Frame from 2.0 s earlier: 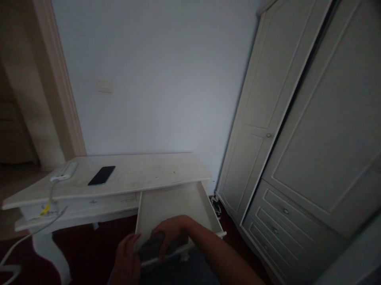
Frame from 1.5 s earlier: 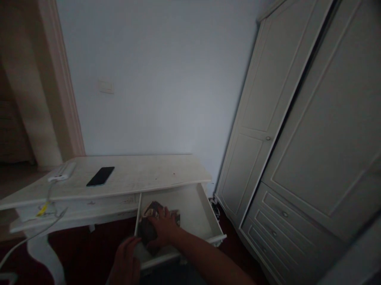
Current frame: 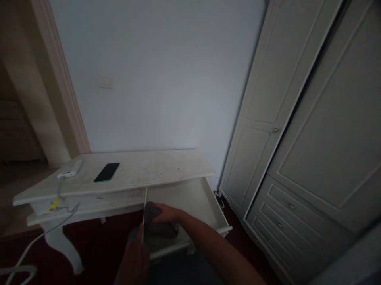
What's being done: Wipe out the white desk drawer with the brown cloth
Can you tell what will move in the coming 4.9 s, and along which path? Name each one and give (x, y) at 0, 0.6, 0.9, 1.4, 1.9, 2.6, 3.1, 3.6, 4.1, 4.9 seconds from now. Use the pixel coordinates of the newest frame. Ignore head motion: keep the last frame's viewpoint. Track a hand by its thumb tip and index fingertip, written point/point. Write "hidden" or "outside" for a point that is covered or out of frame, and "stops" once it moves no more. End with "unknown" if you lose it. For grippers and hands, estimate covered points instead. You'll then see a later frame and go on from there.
brown patterned cloth: (157, 222) (175, 235) (201, 225) (185, 193) (169, 223) (183, 228) (175, 217) (172, 186) (174, 197) (177, 208)
white desk drawer: (181, 213) (183, 209) (180, 213) (184, 213) (185, 210) (185, 210) (187, 220) stops
right hand: (150, 226)/(150, 211) (179, 244)/(171, 238) (204, 225)/(196, 218) (181, 197)/(183, 185) (160, 229)/(157, 223) (203, 236)/(198, 223) (183, 217)/(180, 195) (186, 197)/(183, 192) (203, 177)/(201, 180) (199, 206)/(196, 203)

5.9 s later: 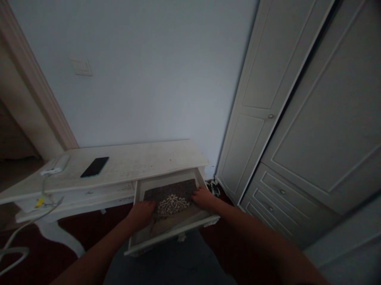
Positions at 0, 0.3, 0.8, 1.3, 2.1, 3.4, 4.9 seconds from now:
brown patterned cloth: (171, 202) (175, 205) (177, 209) (173, 207) (173, 210) (173, 212) (170, 195)
left hand: (149, 214)/(153, 209) (154, 226)/(157, 223) (160, 200)/(161, 193) (154, 199)/(156, 191) (153, 221)/(157, 217) (153, 199)/(156, 193) (161, 208)/(168, 202)
right hand: (195, 201)/(195, 200) (201, 201)/(201, 201) (201, 200)/(201, 201) (199, 202)/(199, 204) (202, 210)/(200, 210) (191, 192)/(188, 187) (180, 197)/(178, 192)

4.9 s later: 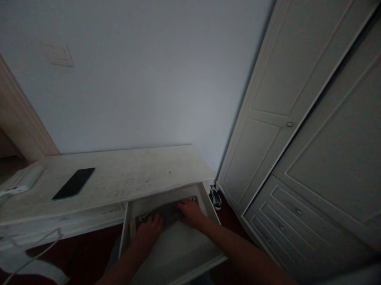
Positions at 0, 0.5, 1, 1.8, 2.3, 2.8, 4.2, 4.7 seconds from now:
brown patterned cloth: (168, 214) (167, 206) (171, 222) (168, 242) (160, 227) (149, 245) outside (227, 262)
white desk drawer: (171, 236) (171, 236) (171, 236) (171, 236) (171, 236) (171, 236) (170, 226) (167, 232)
right hand: (181, 217)/(178, 210) (177, 213)/(176, 203) (189, 219)/(184, 213) (184, 221)/(181, 207) (164, 236)/(170, 223) (159, 242)/(162, 235) (189, 271)/(188, 258) (228, 257)/(225, 223)

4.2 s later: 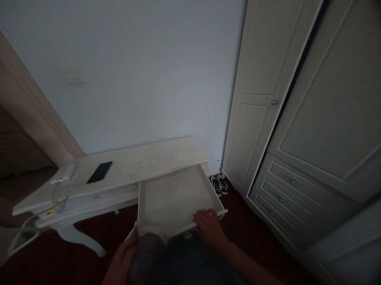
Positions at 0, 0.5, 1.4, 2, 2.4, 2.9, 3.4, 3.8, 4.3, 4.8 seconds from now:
brown patterned cloth: (149, 249) (222, 218) (191, 217) (171, 216) (170, 219) (204, 197) (174, 206) (170, 208) (167, 209) (164, 210)
white desk drawer: (177, 200) (175, 204) (176, 197) (173, 192) (176, 194) (173, 198) (176, 195) (176, 195) (174, 199) (176, 196)
left hand: (147, 266)/(152, 244) (217, 225)/(217, 204) unknown
right hand: (193, 228)/(191, 219) (223, 216)/(221, 193) (221, 212)/(214, 207) (215, 202)/(211, 198) (217, 202)/(215, 194) (218, 203)/(216, 194) (217, 203)/(216, 198) (217, 203)/(216, 200) stops

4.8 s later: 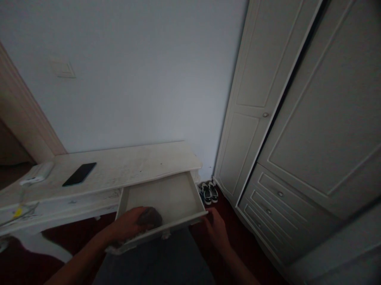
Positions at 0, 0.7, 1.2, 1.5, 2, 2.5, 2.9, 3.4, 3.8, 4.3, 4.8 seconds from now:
brown patterned cloth: (146, 220) (160, 234) (188, 224) (157, 236) (153, 239) (190, 224) (178, 236) (98, 215) (154, 223) (183, 211) (152, 218)
left hand: (149, 226)/(151, 218) (162, 239)/(164, 217) (197, 225)/(191, 210) (162, 236)/(162, 226) (162, 239)/(156, 227) (196, 229)/(192, 211) (169, 250)/(180, 226) (110, 230)/(113, 202) (160, 228)/(158, 217) (194, 217)/(188, 214) (155, 229)/(156, 225)
right hand: (204, 215)/(203, 213) (203, 215)/(204, 213) (203, 216)/(203, 213) (203, 215)/(203, 214) (203, 215)/(204, 213) (204, 217)/(203, 214) (202, 221)/(202, 222) stops

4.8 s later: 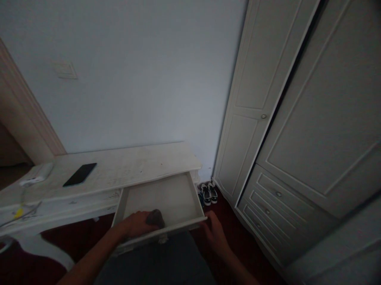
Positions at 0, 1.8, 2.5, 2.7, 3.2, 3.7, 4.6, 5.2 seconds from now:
brown patterned cloth: (153, 219) (141, 208) (179, 208) (164, 214) (136, 224) (131, 227) (154, 204) (171, 214)
right hand: (202, 221)/(202, 222) (139, 211)/(146, 198) (184, 212)/(182, 202) (168, 224)/(166, 214) (130, 239)/(128, 222) (134, 238)/(137, 222) (152, 212)/(153, 196) (175, 223)/(171, 216)

